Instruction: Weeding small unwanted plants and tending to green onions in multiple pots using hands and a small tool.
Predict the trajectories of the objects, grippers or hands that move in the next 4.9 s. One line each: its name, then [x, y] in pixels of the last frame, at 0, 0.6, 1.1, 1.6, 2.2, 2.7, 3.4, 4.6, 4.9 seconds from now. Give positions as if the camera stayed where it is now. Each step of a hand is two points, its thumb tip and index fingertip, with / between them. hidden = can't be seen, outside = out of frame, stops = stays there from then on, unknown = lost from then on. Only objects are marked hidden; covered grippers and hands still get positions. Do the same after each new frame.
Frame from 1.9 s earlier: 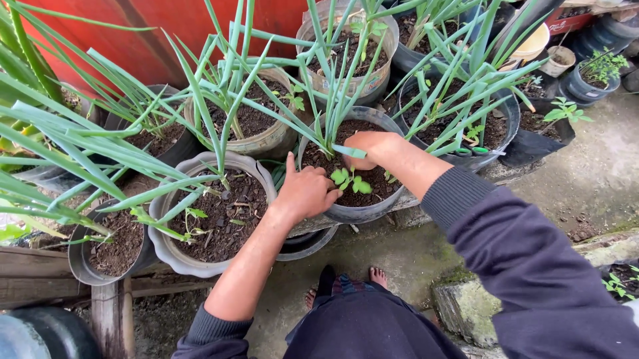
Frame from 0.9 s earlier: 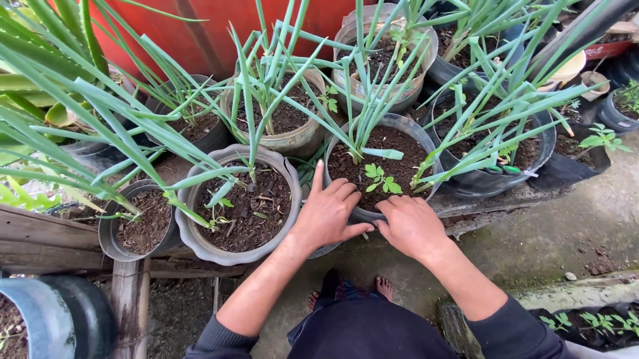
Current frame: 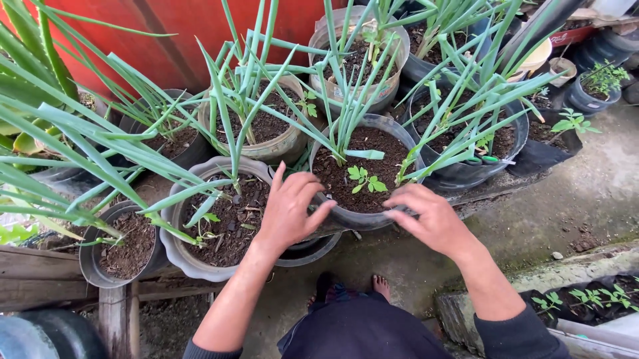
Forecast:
left hand: [335, 205]/[323, 190] [294, 203]/[293, 195] [310, 211]/[307, 205] [336, 223]/[334, 199] [320, 195]/[326, 186] [324, 201]/[322, 187] stops
right hand: [389, 213]/[384, 206] [382, 201]/[380, 198] [412, 168]/[407, 164] [395, 135]/[398, 138] [345, 148]/[343, 138] [356, 133]/[356, 132] [363, 119]/[365, 124] [379, 121]/[385, 122] [372, 127]/[375, 128]

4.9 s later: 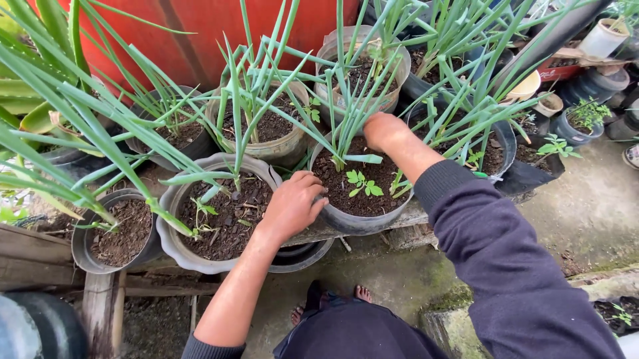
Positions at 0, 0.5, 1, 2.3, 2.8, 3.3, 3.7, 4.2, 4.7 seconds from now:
left hand: [324, 202]/[321, 194] [323, 202]/[321, 193] [323, 202]/[321, 195] [324, 200]/[320, 191] [347, 195]/[337, 193] [322, 164]/[322, 167] [334, 186]/[328, 181] [336, 189]/[330, 181] [317, 180]/[321, 167]
right hand: [371, 137]/[373, 139] [385, 145]/[391, 148] [370, 186]/[372, 184] [362, 173]/[368, 168] [354, 180]/[341, 179] [355, 166]/[353, 168] [347, 149]/[349, 151] [380, 142]/[384, 148] [376, 134]/[380, 139]

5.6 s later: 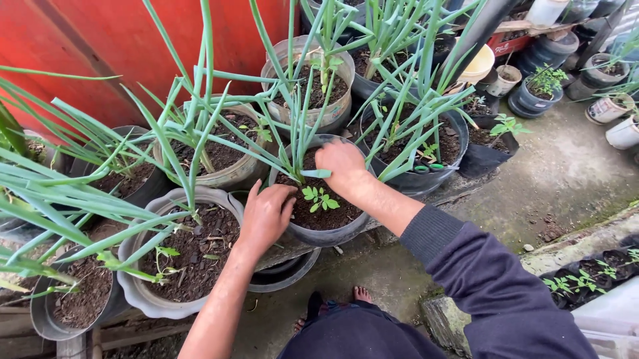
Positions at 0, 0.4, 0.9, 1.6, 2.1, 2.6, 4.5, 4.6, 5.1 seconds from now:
left hand: [292, 199]/[295, 192] [295, 207]/[293, 206] [287, 193]/[280, 194] [286, 201]/[283, 197] [294, 199]/[291, 195] [294, 191]/[288, 191] [275, 233]/[273, 232] [265, 234]/[262, 233] [241, 211]/[240, 195]
right hand: [324, 162]/[328, 164] [369, 112]/[365, 110] [419, 108]/[425, 104] [451, 40]/[449, 39] [517, 50]/[515, 44] [487, 61]/[485, 51] unknown

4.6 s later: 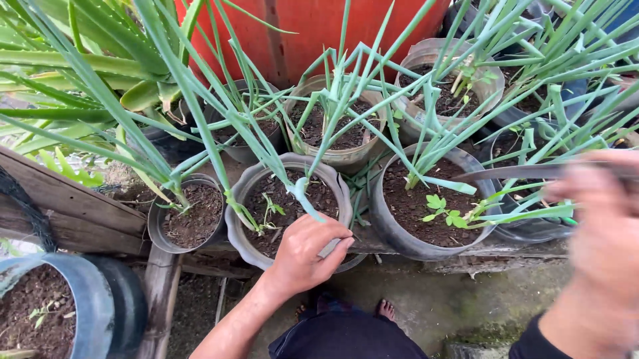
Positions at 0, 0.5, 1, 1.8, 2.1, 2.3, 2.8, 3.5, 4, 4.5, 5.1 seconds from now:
left hand: [351, 238]/[347, 236] [322, 206]/[324, 190] [284, 162]/[264, 129] [295, 217]/[303, 196] [224, 216]/[232, 208] [225, 211]/[233, 200] [226, 190]/[228, 170] [257, 239]/[265, 238] [294, 215]/[300, 205] [294, 157]/[276, 137] [287, 142]/[288, 129]
right hand: [583, 165]/[585, 157] [328, 156]/[326, 151] [337, 133]/[334, 128] [329, 154]/[319, 146] [326, 155]/[322, 147] [325, 159]/[317, 150] [319, 162]/[313, 153] [312, 138]/[309, 135] [322, 135]/[321, 136] [313, 160]/[311, 137] [295, 139]/[297, 129]

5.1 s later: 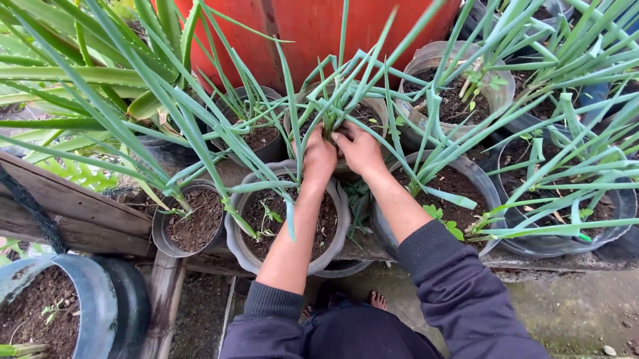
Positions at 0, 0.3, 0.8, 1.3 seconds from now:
right hand: [334, 134]/[336, 123] [344, 127]/[344, 113] [347, 122]/[346, 117] [345, 129]/[344, 112]

